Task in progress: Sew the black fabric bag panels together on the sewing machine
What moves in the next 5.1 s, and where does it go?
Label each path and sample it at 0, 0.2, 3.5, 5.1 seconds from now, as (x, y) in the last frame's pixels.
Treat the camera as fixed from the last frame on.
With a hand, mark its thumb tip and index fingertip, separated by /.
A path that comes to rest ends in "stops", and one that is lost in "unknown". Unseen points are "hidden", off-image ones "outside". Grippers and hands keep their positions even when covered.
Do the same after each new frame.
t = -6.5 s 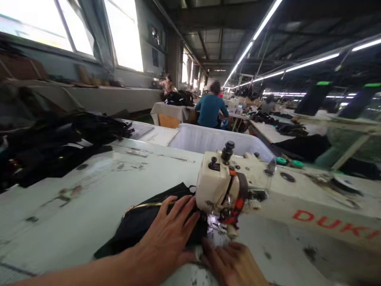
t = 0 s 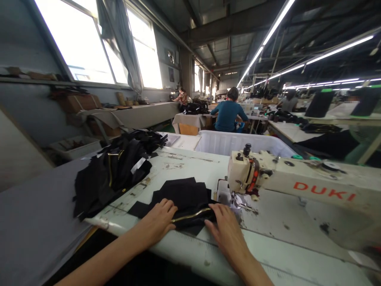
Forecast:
left hand: (172, 224)/(177, 216) (165, 224)/(172, 224) unknown
right hand: (211, 221)/(208, 207) (204, 226)/(203, 218) unknown

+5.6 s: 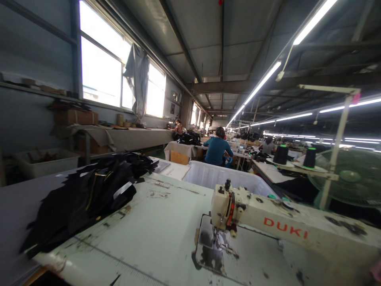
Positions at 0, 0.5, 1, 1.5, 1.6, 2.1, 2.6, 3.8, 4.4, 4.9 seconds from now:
black fabric bag panel with gold zipper: hidden (171, 261) outside (186, 277) (187, 275) (190, 271) (192, 269) (177, 283) (179, 278) (178, 261)

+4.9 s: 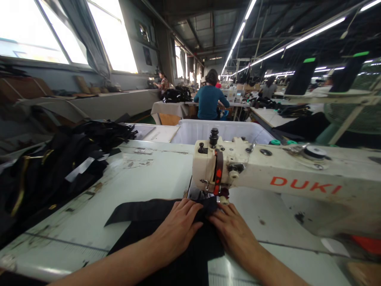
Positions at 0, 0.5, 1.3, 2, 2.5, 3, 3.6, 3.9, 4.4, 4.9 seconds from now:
black fabric bag panel with gold zipper: (158, 234) (161, 230) (158, 220) (157, 218) (154, 218) (151, 219) (152, 217) (152, 217) (148, 219) (152, 211)
left hand: (200, 222)/(206, 209) (200, 214)/(203, 216) (198, 220)/(210, 212) (198, 222)/(209, 216) (203, 234)/(210, 212) (204, 239)/(206, 216) (203, 239)/(208, 214) (205, 242)/(206, 213) (201, 228)/(207, 218) (198, 224)/(206, 212)
right hand: (213, 223)/(202, 220) (212, 223)/(200, 219) (221, 225)/(206, 221) (224, 229)/(213, 226) (216, 214)/(217, 216) (213, 211)/(211, 214) (209, 222)/(206, 216) (212, 225)/(207, 215) (212, 226)/(202, 217) (212, 218)/(204, 210)

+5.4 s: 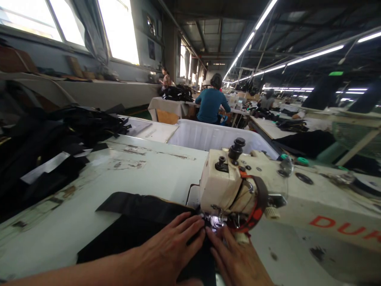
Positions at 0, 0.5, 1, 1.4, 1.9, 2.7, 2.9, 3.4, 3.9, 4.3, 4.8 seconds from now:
black fabric bag panel with gold zipper: (146, 229) (147, 223) (147, 224) (147, 223) (151, 229) (153, 231) (152, 231) (153, 224) (151, 218) stops
left hand: outside/(211, 233) outside/(211, 234) (192, 285)/(208, 234) outside/(209, 232) (198, 241)/(210, 233) (202, 253)/(214, 242) (201, 256)/(215, 244) (196, 260)/(210, 243) (199, 261)/(212, 242) (198, 262)/(214, 240) (199, 263)/(212, 243)
right hand: (217, 246)/(207, 230) (215, 247)/(206, 230) (215, 247)/(207, 229) (216, 245)/(207, 228) (218, 260)/(210, 248) (219, 260)/(211, 253) (223, 252)/(213, 240) (227, 253)/(208, 232) (226, 250)/(208, 231) (226, 249)/(209, 229) (223, 244)/(207, 222)

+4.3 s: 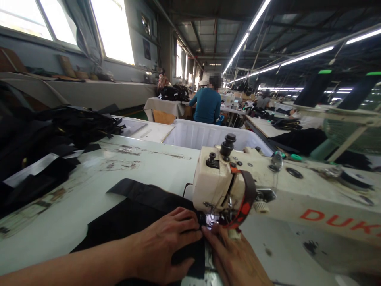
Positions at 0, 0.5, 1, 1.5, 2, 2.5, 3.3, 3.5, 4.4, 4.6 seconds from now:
left hand: (192, 261)/(208, 238) (193, 263)/(206, 242) (194, 263)/(206, 241) (192, 256)/(207, 229) (192, 259)/(207, 236) (191, 250)/(197, 248) (192, 237)/(201, 228) (191, 235)/(200, 229) (192, 238)/(195, 239) (193, 249)/(196, 245)
right hand: (221, 247)/(203, 228) (218, 242)/(202, 221) (219, 247)/(202, 227) (215, 251)/(206, 244) (213, 252)/(202, 244) (218, 263)/(207, 254) (218, 262)/(207, 244) (218, 259)/(211, 252) (207, 274)/(199, 245) (201, 275)/(199, 244)

